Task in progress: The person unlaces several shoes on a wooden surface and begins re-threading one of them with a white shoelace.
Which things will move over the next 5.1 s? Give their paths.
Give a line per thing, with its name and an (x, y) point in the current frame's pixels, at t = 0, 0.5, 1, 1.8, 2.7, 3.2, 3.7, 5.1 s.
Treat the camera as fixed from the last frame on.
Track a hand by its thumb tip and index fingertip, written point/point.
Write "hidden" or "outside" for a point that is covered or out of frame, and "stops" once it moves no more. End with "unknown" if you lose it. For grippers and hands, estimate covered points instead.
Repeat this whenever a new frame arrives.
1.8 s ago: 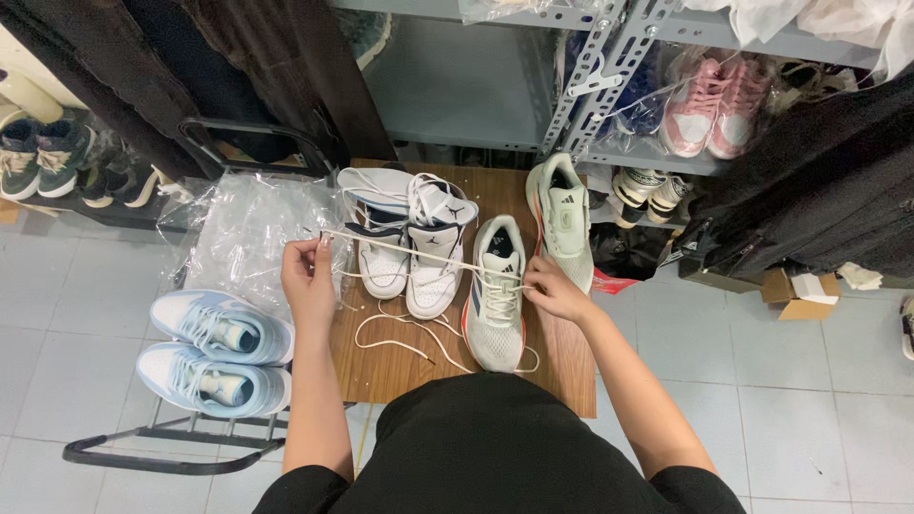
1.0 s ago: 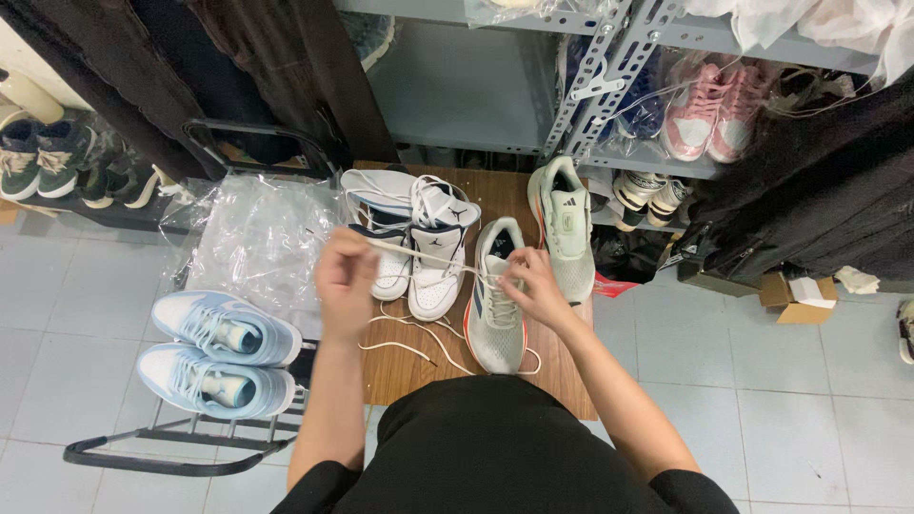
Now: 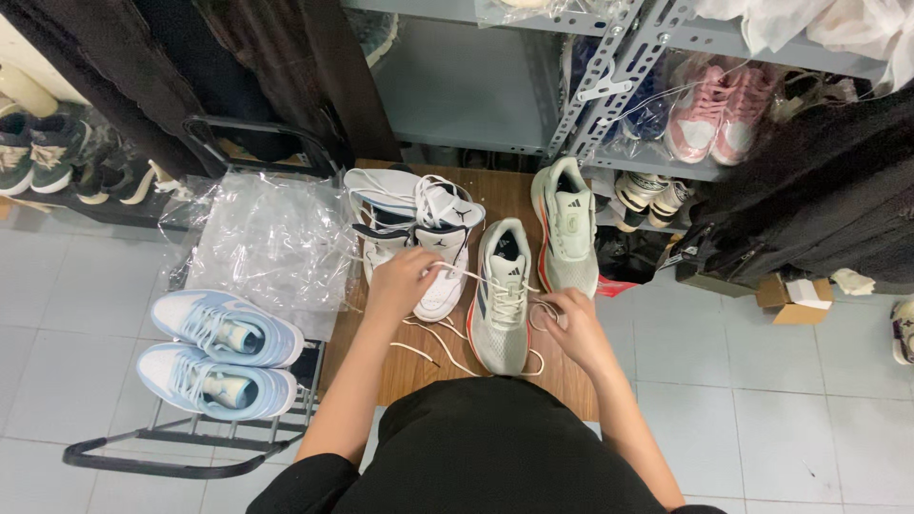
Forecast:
white shoelace of the green sneaker: (501, 288) (450, 275) (480, 285) (466, 314) (451, 307) (472, 300) (476, 299) (542, 265)
left hand: (440, 266)/(438, 262) (387, 259)/(392, 243) (438, 270)/(444, 254) (477, 281)/(480, 275) (476, 282)/(471, 279) (475, 282)/(472, 273) (480, 285)/(474, 274) (477, 279)/(484, 269)
right hand: (546, 318)/(544, 300) (493, 297)/(499, 290) (522, 312)/(519, 309) (473, 378)/(465, 376) (421, 377)/(412, 367) (488, 280)/(496, 280) (496, 280)/(499, 280) (662, 240)/(659, 244)

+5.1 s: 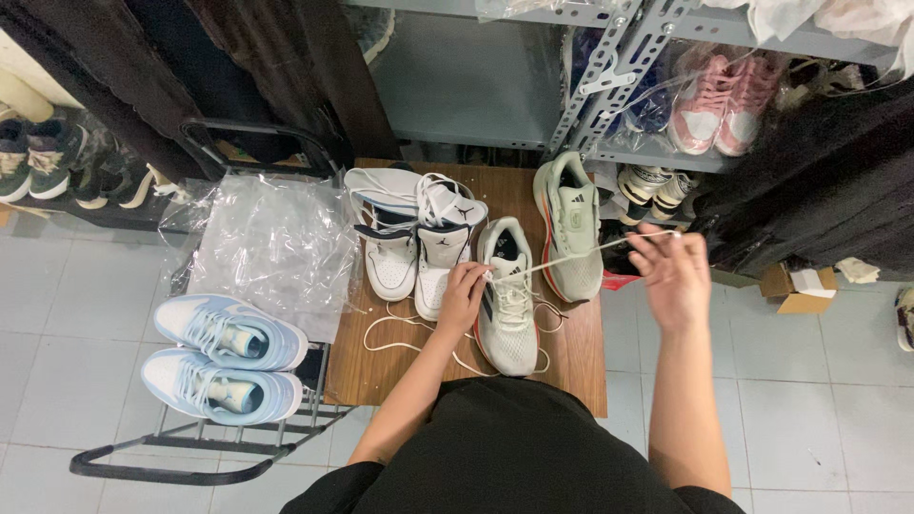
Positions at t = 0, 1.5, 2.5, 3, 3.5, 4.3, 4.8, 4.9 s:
white shoelace of the green sneaker: (550, 264) (504, 289) (500, 284) (513, 285) (568, 300) (517, 308) stops
left hand: (484, 279)/(491, 269) (506, 265)/(503, 258) (363, 244)/(380, 248) (425, 262)/(418, 246) (544, 304)/(546, 305) (468, 334)/(470, 336) (468, 349)/(468, 346) (468, 353)/(465, 350)
right hand: (673, 237)/(670, 242) (520, 307)/(527, 305) (565, 323)/(560, 324) (630, 301)/(623, 317) (671, 297)/(671, 321) (563, 284)/(562, 279) (549, 271)/(549, 265) (552, 269)/(550, 264)

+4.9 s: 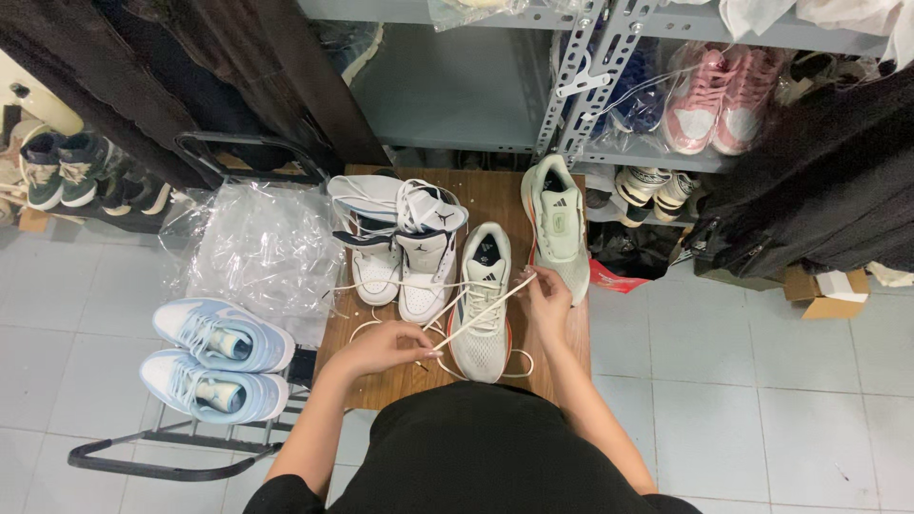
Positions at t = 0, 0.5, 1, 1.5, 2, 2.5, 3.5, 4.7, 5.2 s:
white shoelace of the green sneaker: (484, 310) (485, 308) (492, 310) (495, 305) (453, 256) (395, 268) (475, 286) (461, 303) (444, 314)
left hand: (431, 358)/(430, 355) (439, 354)/(442, 333) (496, 284)/(500, 275) (502, 282)/(500, 280) (358, 235)/(353, 241) (219, 269)/(214, 280) (411, 285)/(401, 282) (418, 277)/(420, 262) (447, 283)/(452, 269)
right hand: (529, 274)/(529, 268) (520, 276)/(520, 272) (517, 279)/(522, 267) (520, 282)/(511, 270) (519, 279)/(510, 271) (501, 286)/(501, 272) (538, 335)/(543, 321) (499, 340)/(488, 329) (444, 371)/(435, 357)

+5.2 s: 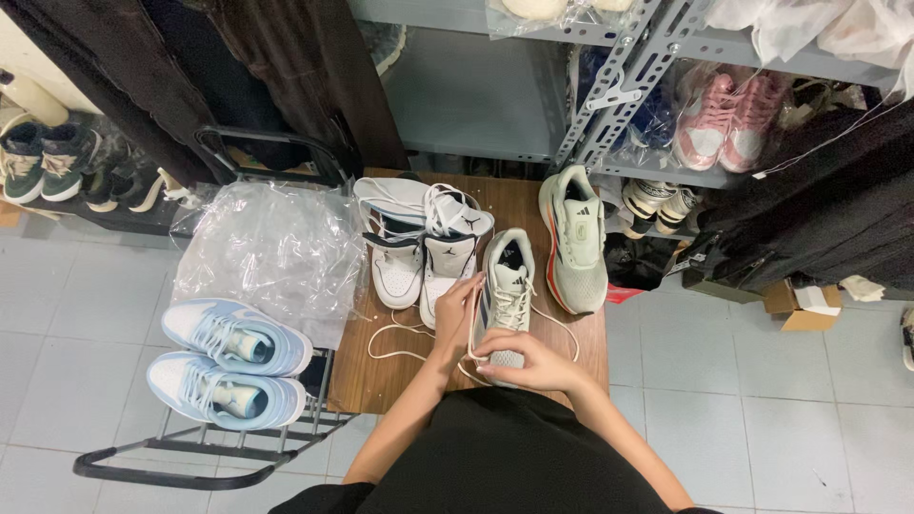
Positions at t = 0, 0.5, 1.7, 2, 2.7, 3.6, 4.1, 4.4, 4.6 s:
white shoelace of the green sneaker: (478, 317) (479, 306) (487, 297) (487, 296) (517, 266) (509, 295) (509, 296) (504, 303) (504, 305)
left hand: (478, 286)/(482, 272) (476, 281)/(476, 276) (486, 272)/(481, 274) (486, 272)/(487, 274) (480, 276)/(486, 261) (492, 265)/(488, 261) stops
right hand: (485, 373)/(474, 360) (491, 280)/(499, 281) (502, 278)/(503, 285) (502, 281)/(498, 271) (630, 223)/(626, 227) (532, 232)/(530, 237) (515, 267)/(516, 263) (508, 267)/(506, 266) (504, 272)/(504, 268)

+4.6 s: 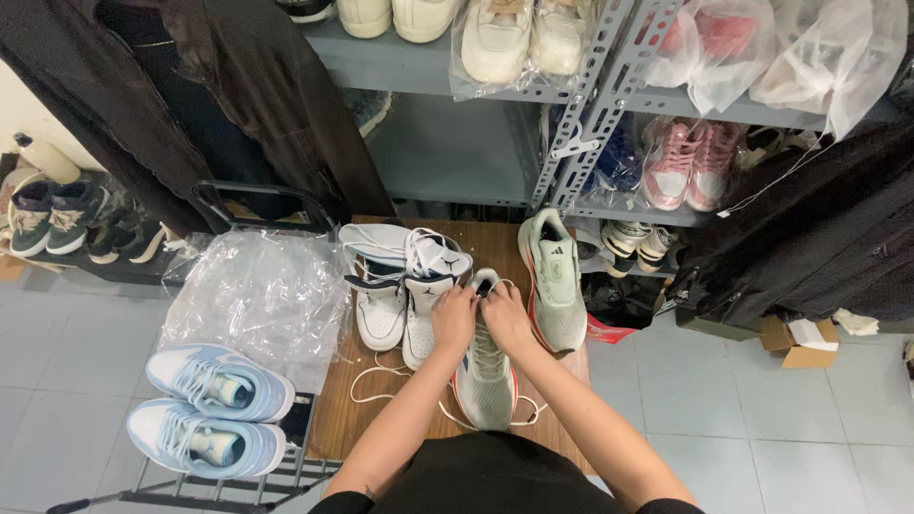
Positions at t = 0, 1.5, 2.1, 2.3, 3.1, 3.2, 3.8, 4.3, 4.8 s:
white shoelace of the green sneaker: (487, 343) (529, 281) (486, 362) stops
left hand: (475, 300)/(472, 299) (495, 327)/(499, 315) (481, 353)/(485, 343) (484, 350)/(486, 341) (486, 343)/(485, 331) (486, 341)/(484, 328) (486, 340)/(483, 329) (485, 342)/(483, 330) (486, 331)/(487, 319)
right hand: (488, 312)/(488, 307) (541, 272)/(526, 260) (493, 330)/(487, 328) (493, 323)/(487, 321) (514, 322)/(502, 310) (512, 324)/(498, 313) (506, 310)/(502, 306) (502, 322)/(486, 317) (497, 325)/(498, 322)

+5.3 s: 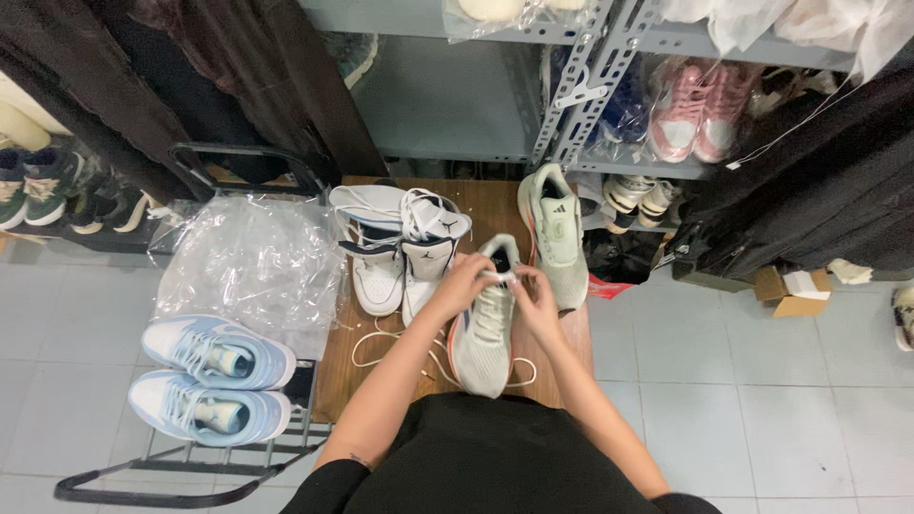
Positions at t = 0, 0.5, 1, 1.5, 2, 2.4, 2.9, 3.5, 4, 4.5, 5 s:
pale green Adidas sneaker with laces: (484, 320) (489, 285) (493, 253) (500, 258) (578, 254) (548, 289) (562, 267) stops
pale green Adidas sneaker without laces: (556, 237) (556, 237) (556, 237) (559, 239) (658, 267) (593, 283) (485, 279) stops
white shoelace of the green sneaker: (490, 310) (493, 283) (501, 250) (500, 255) (577, 250) (574, 255) (570, 263) stops
loose white shoelace: (380, 346) (380, 346) (380, 346) (380, 346) (380, 346) (380, 346) (380, 346) (447, 367) (453, 364) (440, 322) (497, 362)
left hand: (498, 280)/(494, 271) (469, 269)/(472, 261) (462, 333)/(455, 308) (512, 316)/(466, 287) (563, 309)/(531, 276) (551, 335)/(535, 291) (460, 398)/(449, 348) (449, 362)/(448, 359) (450, 327)/(456, 324) (309, 288)/(311, 290) (473, 339)/(480, 316)
right hand: (510, 285)/(519, 269) (466, 361)/(514, 300) (479, 320)/(509, 274) (569, 281)/(567, 279) (662, 343)/(651, 327) (604, 356)/(595, 344) (484, 337)/(483, 344) (511, 357)/(512, 342) (489, 376)/(487, 344) (573, 354)/(573, 354) (522, 364)/(516, 355)

